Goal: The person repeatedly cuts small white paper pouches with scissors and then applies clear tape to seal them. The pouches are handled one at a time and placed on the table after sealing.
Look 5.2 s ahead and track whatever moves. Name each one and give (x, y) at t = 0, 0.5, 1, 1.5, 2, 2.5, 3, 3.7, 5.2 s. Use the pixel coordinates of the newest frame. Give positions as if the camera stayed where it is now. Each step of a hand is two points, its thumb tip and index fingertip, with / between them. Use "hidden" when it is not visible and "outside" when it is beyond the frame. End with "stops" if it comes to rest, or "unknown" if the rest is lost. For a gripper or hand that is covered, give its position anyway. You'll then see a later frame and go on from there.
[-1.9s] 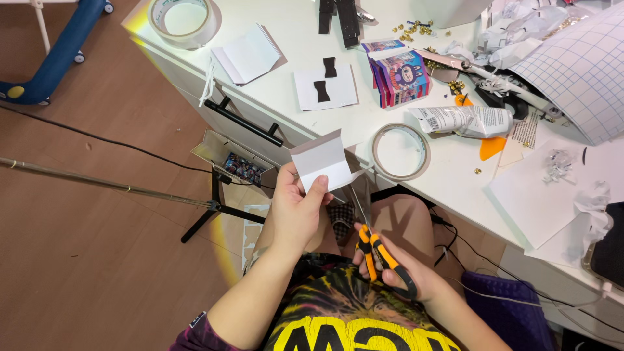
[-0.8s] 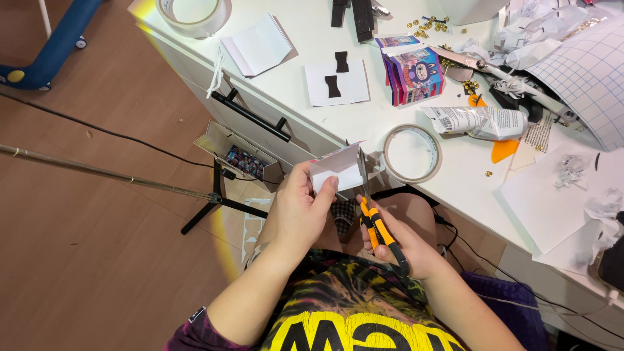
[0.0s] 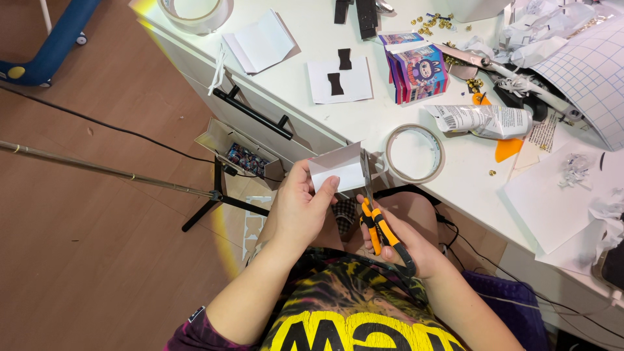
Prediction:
orange and black scissors: (371, 210) (371, 209) (371, 210) (371, 210) (369, 209) (371, 207) (372, 219) (355, 241) (377, 230)
folded printed paper pouch: (337, 169) (337, 169) (337, 168) (335, 167) (335, 167) (332, 166) (392, 169) (346, 147) (350, 178)
left hand: (336, 178)/(329, 168) (337, 179)/(328, 168) (337, 178)/(327, 166) (335, 178)/(324, 164) (334, 177)/(323, 163) (332, 177)/(324, 164) (398, 176)/(394, 164) (358, 154)/(361, 140) (356, 186)/(350, 202)
right hand: (380, 251)/(365, 201) (380, 251)/(364, 201) (375, 253)/(363, 203) (370, 251)/(362, 205) (369, 247)/(362, 203) (373, 247)/(364, 200) (365, 252)/(370, 202) (348, 284)/(349, 229) (375, 286)/(358, 211)

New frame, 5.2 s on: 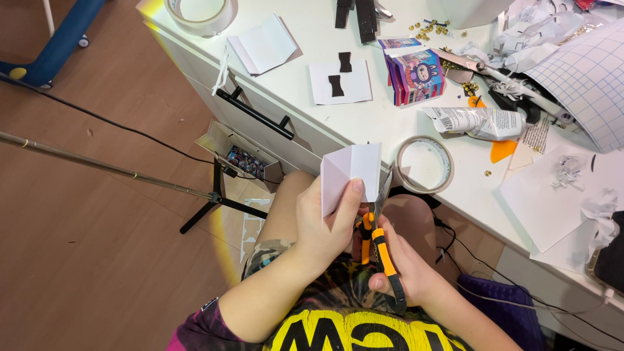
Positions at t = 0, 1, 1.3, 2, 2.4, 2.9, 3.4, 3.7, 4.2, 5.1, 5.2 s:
orange and black scissors: (376, 226) (376, 225) (375, 223) (375, 221) (374, 221) (401, 208) (436, 213) (436, 210) (389, 218) (352, 222) (349, 225)
folded printed paper pouch: (350, 175) (350, 176) (351, 176) (351, 178) (349, 180) (349, 174) (432, 92) (437, 73) stops
left hand: (356, 183)/(350, 199) (358, 185)/(351, 199) (358, 185)/(350, 200) (357, 187)/(352, 200) (355, 188)/(347, 204) (351, 184)/(332, 202) (401, 75)/(413, 64) (399, 68)/(417, 40) (350, 212)/(350, 181) (296, 193)/(297, 194) (275, 178)/(279, 177)
right hand: (375, 280)/(357, 209) (364, 274)/(363, 214) (360, 269)/(364, 214) (354, 259)/(366, 214) (352, 258)/(366, 215) (379, 245)/(386, 208) (401, 243)/(411, 210) (397, 243)/(429, 204) (371, 242)/(401, 203) (369, 259)/(367, 209) (367, 263)/(364, 212)

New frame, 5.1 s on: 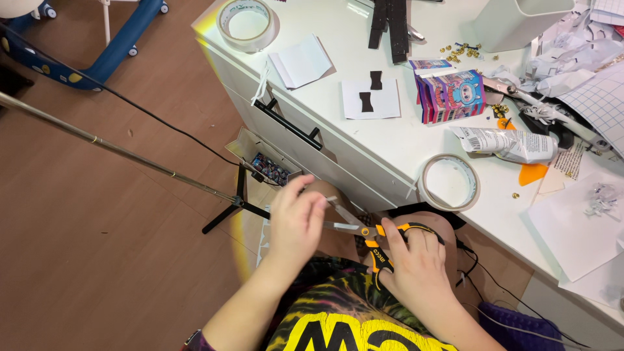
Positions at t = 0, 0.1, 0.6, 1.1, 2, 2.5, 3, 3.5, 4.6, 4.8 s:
orange and black scissors: (372, 233) (370, 236) (374, 241) (441, 225) (551, 166) (558, 165) stops
folded printed paper pouch: (301, 62) (301, 62) (301, 62) (301, 62) (301, 62) (301, 62) (301, 62) (301, 62) (313, 51) (292, 28)
thin white tape roll: (449, 182) (449, 182) (449, 182) (449, 182) (450, 179) (459, 204) (416, 198) (446, 203) (492, 216) (492, 216)
left hand: (321, 200)/(322, 201) (302, 184)/(306, 184) (250, 65)/(254, 66) (275, 84)/(265, 85) (439, 185)/(435, 192) (438, 201)/(443, 189) (388, 199)/(400, 199) (384, 224)/(385, 225) (300, 52)/(305, 55) (274, 43)/(280, 43)
right hand: (387, 272)/(387, 221) (384, 275)/(384, 225) (387, 281)/(385, 230) (413, 267)/(439, 216) (529, 201)/(566, 185) (412, 261)/(418, 258) (397, 252)/(401, 205) (407, 220)/(403, 214) (434, 224)/(455, 211) (434, 226)/(456, 213)

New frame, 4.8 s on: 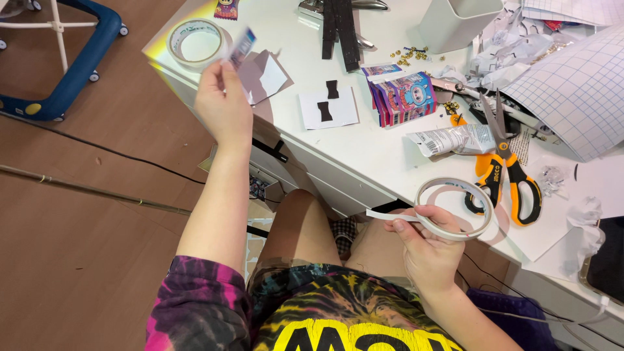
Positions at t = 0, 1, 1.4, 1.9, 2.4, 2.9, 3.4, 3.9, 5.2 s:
folded printed paper pouch: (240, 48) (381, 235) (381, 238) (380, 241) (380, 243) (376, 244) stops
left hand: (224, 65)/(231, 63) (368, 230)/(372, 215) (360, 230)/(370, 221) (357, 231)/(370, 223) (356, 235)/(367, 232) (353, 237)/(363, 231) (350, 235)/(361, 230) (361, 250)/(365, 229) (357, 241)/(364, 234)

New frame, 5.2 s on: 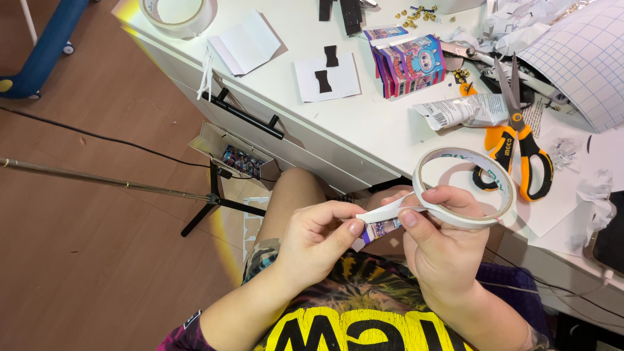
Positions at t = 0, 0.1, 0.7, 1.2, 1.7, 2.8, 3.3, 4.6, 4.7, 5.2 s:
orange and black scissors: (517, 127) (517, 127) (517, 127) (517, 127) (517, 127) (517, 127) (517, 127) (524, 123) (519, 130) (375, 241)
folded printed paper pouch: (378, 229) (379, 228) (376, 215) (378, 216) (381, 218) (382, 227) (380, 231) (341, 161) (340, 159) (331, 148)
thin white tape roll: (464, 186) (465, 187) (464, 178) (454, 176) (473, 182) (466, 191) (445, 172) (406, 142) stops
left hand: (360, 224)/(368, 216) (361, 222)/(366, 222) (344, 210)/(342, 225) (343, 212)/(341, 228) (351, 217)/(347, 221) (352, 223)/(349, 223) (357, 221)/(362, 213) (330, 171)/(326, 167) (331, 170)/(325, 165) (321, 157)/(312, 149)
right hand: (407, 215)/(427, 199) (408, 216)/(425, 200) (397, 186)/(404, 181) (401, 180)/(405, 177) (400, 189)/(414, 180) (398, 196)/(412, 191) (405, 191)/(396, 181) (506, 167)/(551, 126) (497, 184)/(582, 135) (367, 289)/(361, 245)

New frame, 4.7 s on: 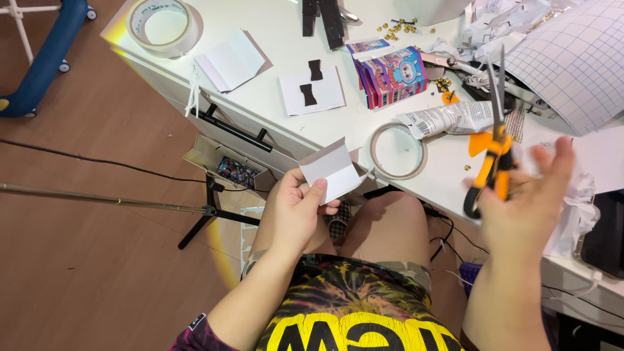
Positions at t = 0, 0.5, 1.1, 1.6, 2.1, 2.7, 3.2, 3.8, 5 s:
orange and black scissors: (498, 138) (366, 250) (364, 225) (360, 212) (361, 212) (363, 211) (364, 210) (362, 211) (357, 239)
folded printed paper pouch: (331, 170) (321, 158) (323, 159) (327, 164) (326, 163) (328, 163) (329, 162) (324, 163) (336, 150)
left hand: (321, 180)/(316, 175) (311, 167)/(302, 160) (311, 171)/(302, 155) (314, 174)/(305, 159) (315, 173)/(306, 158) (318, 172)/(309, 157) (318, 171)/(310, 156) (312, 173)/(311, 163) (327, 164)/(311, 170)
right hand: (484, 189)/(562, 140) (360, 298)/(355, 254) (361, 267)/(353, 204) (359, 257)/(348, 199) (362, 255)/(348, 197) (362, 253)/(350, 198) (361, 249)/(351, 197) (356, 250)/(350, 195) (369, 283)/(345, 211)

